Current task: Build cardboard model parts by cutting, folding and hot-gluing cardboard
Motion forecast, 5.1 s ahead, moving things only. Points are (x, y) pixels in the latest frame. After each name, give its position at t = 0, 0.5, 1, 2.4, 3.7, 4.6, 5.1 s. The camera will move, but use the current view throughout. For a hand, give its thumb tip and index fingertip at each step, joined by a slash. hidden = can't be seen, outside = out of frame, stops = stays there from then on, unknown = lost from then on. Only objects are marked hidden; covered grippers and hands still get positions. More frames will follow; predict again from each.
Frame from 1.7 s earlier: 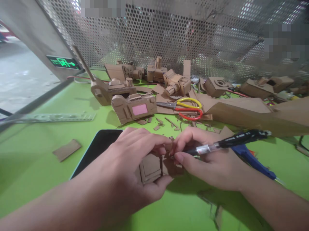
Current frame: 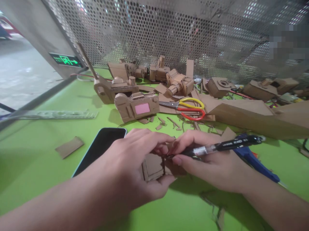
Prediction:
black and clear pen: (216, 148) (216, 146) (219, 147) (223, 146) (226, 146) (216, 145) (215, 145)
right hand: (173, 161)/(178, 159) (173, 160)/(178, 159) (173, 159)/(180, 158) (175, 158)/(182, 157) (177, 161)/(187, 160) (172, 161)/(178, 159) (171, 163)/(178, 160)

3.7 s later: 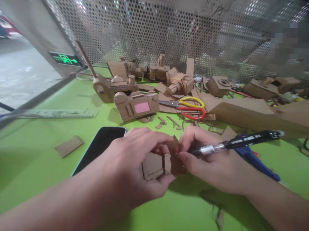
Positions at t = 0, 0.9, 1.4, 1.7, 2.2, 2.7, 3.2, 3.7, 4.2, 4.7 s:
black and clear pen: (227, 145) (216, 144) (214, 144) (213, 145) (214, 146) (218, 143) (219, 147) (220, 144) (221, 145) (226, 146)
small cardboard piece: (170, 145) (169, 144) (169, 144) (169, 145) (169, 145) (170, 146) (156, 167) stops
left hand: (164, 162)/(172, 149) (168, 163)/(172, 150) (168, 164)/(171, 150) (167, 165)/(171, 151) (167, 164)/(172, 151) (164, 165)/(172, 153) (168, 166)/(170, 164) (167, 165)/(169, 164) (168, 167)/(169, 164) (167, 165)/(166, 167)
right hand: (177, 160)/(187, 159) (172, 161)/(178, 158) (171, 162)/(178, 159) (171, 162)/(177, 160) (172, 164)/(178, 162) (175, 162)/(184, 161) (173, 167)/(180, 164) (176, 167)/(183, 165) (177, 167)/(184, 165) (179, 165)/(186, 165)

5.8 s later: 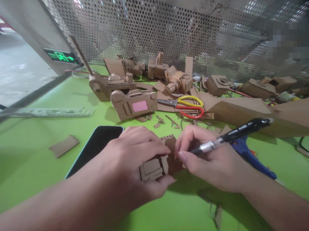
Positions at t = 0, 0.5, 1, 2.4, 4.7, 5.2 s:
black and clear pen: (222, 139) (191, 120) (177, 121) (182, 127) (221, 154) (220, 152)
small cardboard piece: (154, 166) (170, 150) (167, 144) (155, 135) (158, 162) (157, 165)
printed cardboard sheet with raised frame: (151, 175) (151, 175) (151, 175) (151, 175) (144, 173) (142, 173)
left hand: (165, 166)/(169, 162) (156, 148)/(167, 143) (161, 140)/(165, 138) (163, 137)/(161, 123) (154, 169)/(167, 173) (157, 166)/(172, 166)
right hand: (176, 159)/(185, 158) (186, 132)/(194, 133) (179, 137)/(175, 140) (189, 137)/(194, 139) (177, 169)/(181, 167) (179, 174)/(180, 171)

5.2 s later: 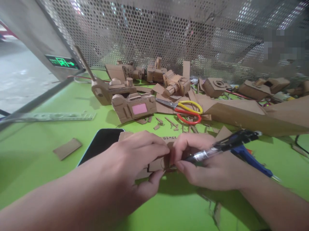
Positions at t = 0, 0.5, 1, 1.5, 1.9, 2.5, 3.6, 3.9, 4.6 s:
black and clear pen: (215, 150) (213, 151) (212, 150) (213, 150) (212, 150) (217, 137) (192, 156) stops
small cardboard piece: (157, 164) (157, 164) (157, 164) (157, 164) (157, 164) (161, 156) (153, 134) (146, 120) (136, 115)
red and yellow scissors: (182, 110) (182, 110) (182, 110) (182, 110) (182, 110) (182, 110) (185, 109) (213, 107) (195, 146)
left hand: (157, 165)/(171, 165) (157, 167)/(170, 169) (156, 164)/(166, 167) (156, 165)/(169, 168) (156, 164)/(170, 164) (154, 159)/(170, 150) (162, 125)/(151, 131) (153, 114)/(141, 127) (140, 115)/(132, 119)
right hand: (177, 172)/(179, 169) (175, 173)/(175, 169) (176, 173)/(177, 170) (177, 173)/(178, 170) (176, 173)/(177, 170) (189, 126)/(187, 128) (190, 118)/(191, 110) (194, 121)/(194, 123) (185, 176)/(199, 165)

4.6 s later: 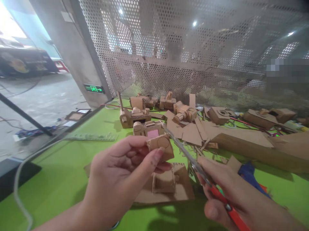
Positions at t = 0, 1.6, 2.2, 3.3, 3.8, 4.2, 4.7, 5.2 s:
small cardboard piece: (161, 148) (162, 152) (165, 154) (157, 150) (157, 151) (156, 140) stops
left hand: (165, 148)/(157, 149) (167, 151)/(159, 153) (176, 155)/(163, 156) (165, 146)/(164, 152) (167, 148)/(166, 145) (170, 148)/(163, 139) (168, 144)/(166, 139) (168, 146)/(164, 141)

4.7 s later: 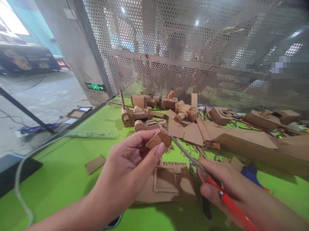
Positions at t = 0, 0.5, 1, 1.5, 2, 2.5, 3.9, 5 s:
red and yellow scissors: (204, 175) (205, 177) (206, 180) (207, 172) (206, 177) (206, 177) (208, 169) (206, 180)
left hand: (171, 143)/(168, 138) (171, 145)/(167, 140) (169, 143)/(167, 139) (168, 142)/(160, 132) (171, 148)/(160, 136) (172, 143)/(166, 139) (168, 141)/(161, 137) (161, 141)/(162, 116)
right hand: (196, 185)/(198, 188) (196, 183)/(209, 196) (192, 190)/(204, 200) (193, 183)/(199, 187) (195, 186)/(194, 186) (198, 187)/(196, 189) (200, 186)/(202, 188) (198, 193)/(206, 198)

